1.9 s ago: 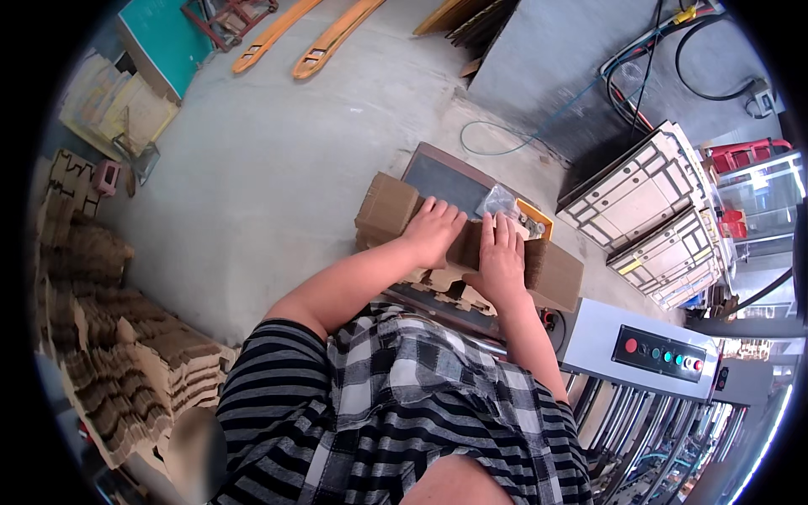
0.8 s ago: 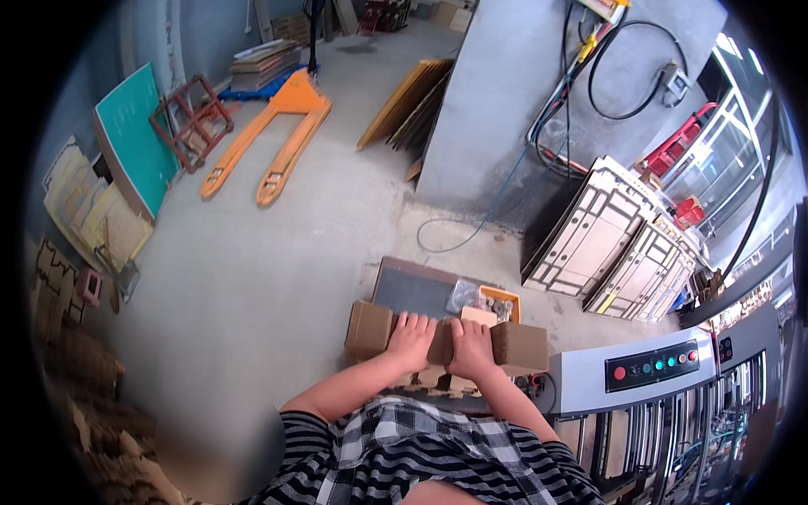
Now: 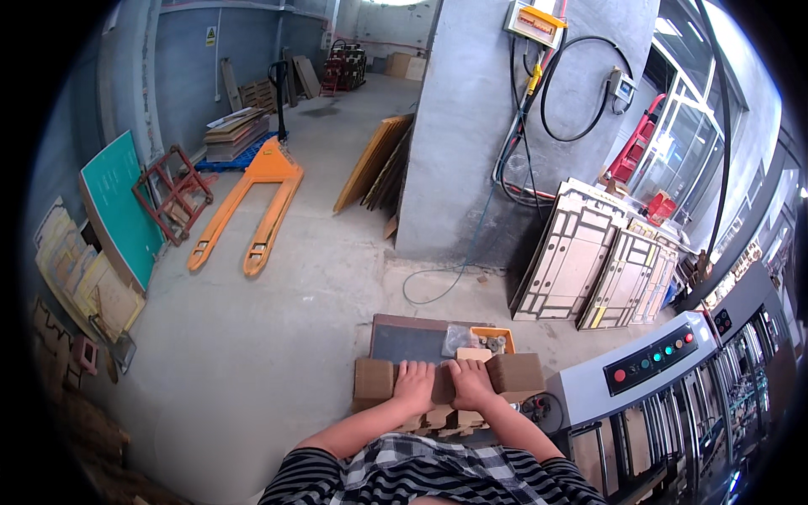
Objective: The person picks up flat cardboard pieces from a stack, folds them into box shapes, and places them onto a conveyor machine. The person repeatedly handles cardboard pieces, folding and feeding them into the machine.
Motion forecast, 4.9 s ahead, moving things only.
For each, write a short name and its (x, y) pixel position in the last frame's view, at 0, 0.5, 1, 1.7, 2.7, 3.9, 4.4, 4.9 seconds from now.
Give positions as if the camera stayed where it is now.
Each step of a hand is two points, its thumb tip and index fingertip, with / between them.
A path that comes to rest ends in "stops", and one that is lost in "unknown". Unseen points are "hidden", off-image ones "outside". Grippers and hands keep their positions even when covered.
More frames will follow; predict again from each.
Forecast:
small bundle of flat brown cardboard blanks: (444, 384) (447, 387) (587, 404) outside hidden hidden hidden hidden
left hand: (431, 400)/(432, 369) (465, 432)/(477, 404) (459, 468)/(468, 454) outside outside outside stops
right hand: (456, 396)/(451, 366) (459, 399)/(463, 367) (566, 453)/(593, 421) unknown

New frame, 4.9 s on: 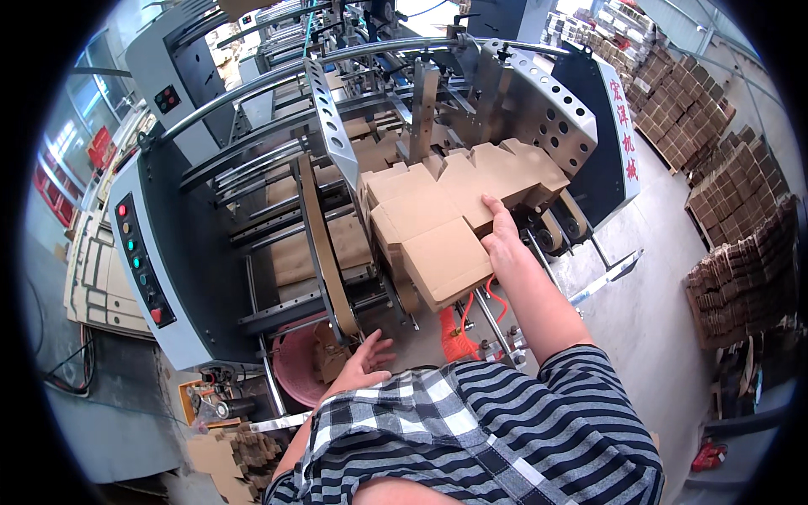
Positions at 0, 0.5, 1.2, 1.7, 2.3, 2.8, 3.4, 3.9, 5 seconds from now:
small bundle of flat brown cardboard blanks: (454, 205) (456, 198) (451, 190) (441, 169) stops
left hand: (388, 376)/(377, 331) (385, 375)/(374, 332) (383, 375)/(372, 332) (379, 371)/(367, 330) (378, 372)/(373, 334) (383, 366)/(382, 330) (430, 264)/(424, 242) (430, 262)/(422, 243) (415, 274)/(411, 258)
right hand: (483, 193)/(476, 196) (485, 193)/(480, 194) (473, 185)/(472, 188) (453, 165)/(455, 167) (452, 166)/(454, 175) (451, 156)/(451, 164) (451, 194)/(451, 195) (490, 171)/(491, 175) (519, 193)/(519, 192)

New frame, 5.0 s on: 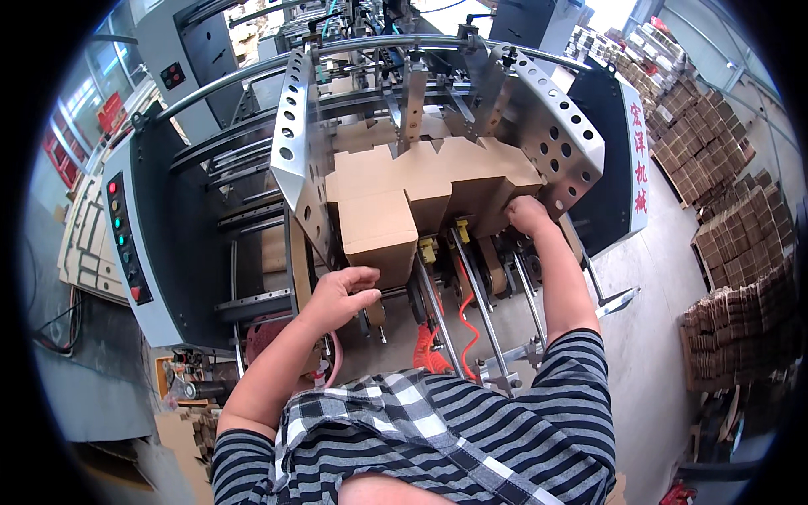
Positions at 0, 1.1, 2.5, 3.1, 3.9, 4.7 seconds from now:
left hand: (375, 294)/(375, 275) (363, 376)/(362, 357) (359, 372)/(362, 357) (369, 372)/(367, 360) (390, 438)/(395, 439) outside
right hand: (510, 214)/(512, 213) (417, 283)/(418, 281) (506, 209)/(507, 208) (505, 214)/(508, 210) outside outside

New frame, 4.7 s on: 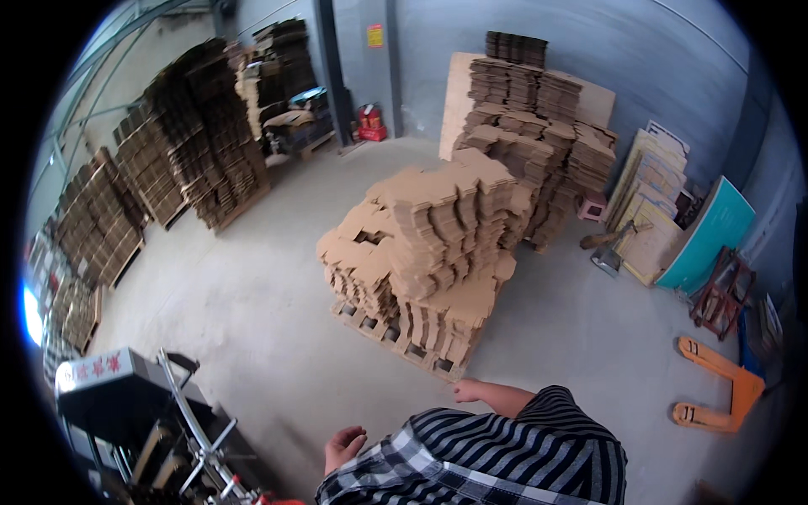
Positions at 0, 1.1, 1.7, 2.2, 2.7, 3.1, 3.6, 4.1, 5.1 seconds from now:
left hand: (363, 437)/(361, 429) (320, 335)/(320, 328) (261, 265)/(262, 261) (240, 285)/(236, 288) (298, 178)/(299, 179) (331, 170)/(336, 170) (354, 148)/(352, 149) (437, 86)/(441, 90) (501, 56)/(508, 65)
right hand: (456, 402)/(457, 398) (434, 368)/(438, 368) (352, 293)/(358, 295) (338, 258)/(343, 260) (335, 284)/(341, 289) (372, 239)/(376, 244) (405, 127)/(408, 127) (438, 89)/(442, 87) (496, 57)/(504, 60)

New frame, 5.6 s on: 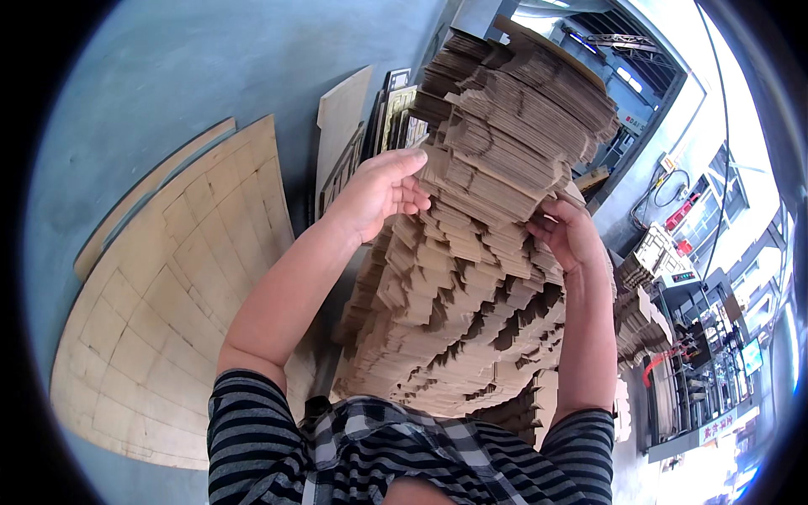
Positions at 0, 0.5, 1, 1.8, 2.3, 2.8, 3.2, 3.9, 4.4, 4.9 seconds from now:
thick stack of flat brown cardboard blanks: (518, 133) (525, 118) (531, 134) (484, 132) (484, 131) (507, 128) (573, 146) (716, 348) (700, 449) (687, 494)
left hand: (414, 149)/(426, 159) (439, 153)/(449, 151) (395, 120)/(400, 127) (417, 95)/(426, 101) (406, 91)/(411, 96) (380, 66)/(385, 69) (409, 56)/(417, 59) (648, 234)/(651, 233) (675, 363)/(678, 362) (667, 444)/(671, 445)
right hand: (549, 201)/(541, 188) (572, 179)/(556, 175) (587, 189)/(564, 189) (567, 198)/(549, 188) (564, 204)/(547, 189) (605, 203)/(581, 197) (677, 254)/(659, 254) (737, 435)/(729, 431) (690, 500)/(688, 492) outside

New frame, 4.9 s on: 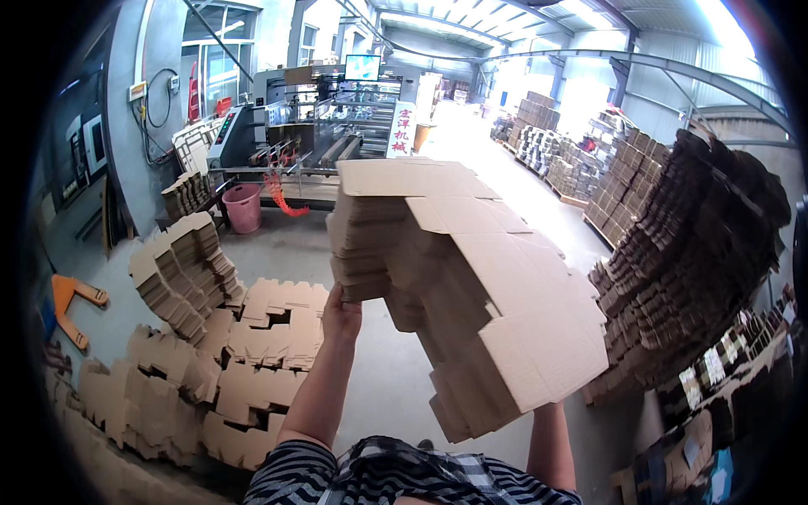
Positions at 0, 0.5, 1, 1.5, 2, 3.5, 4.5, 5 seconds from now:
thick stack of flat brown cardboard blanks: (461, 284) (482, 216) (444, 172) (388, 147) (319, 145) (184, 159) (202, 154) (200, 170)
left hand: (335, 286)/(341, 276) (396, 228)/(401, 218) (379, 181)/(381, 176) (338, 163)/(335, 160) (277, 179)/(274, 178) (157, 183)/(159, 179) (180, 165)/(183, 163) (187, 169)/(191, 168)
right hand: (545, 360)/(537, 348) (547, 273)/(541, 268) (495, 208)/(491, 207) (438, 167)/(433, 168) (362, 151)/(357, 152) (211, 156)/(207, 157) (213, 176)/(213, 178) (200, 189)/(201, 193)

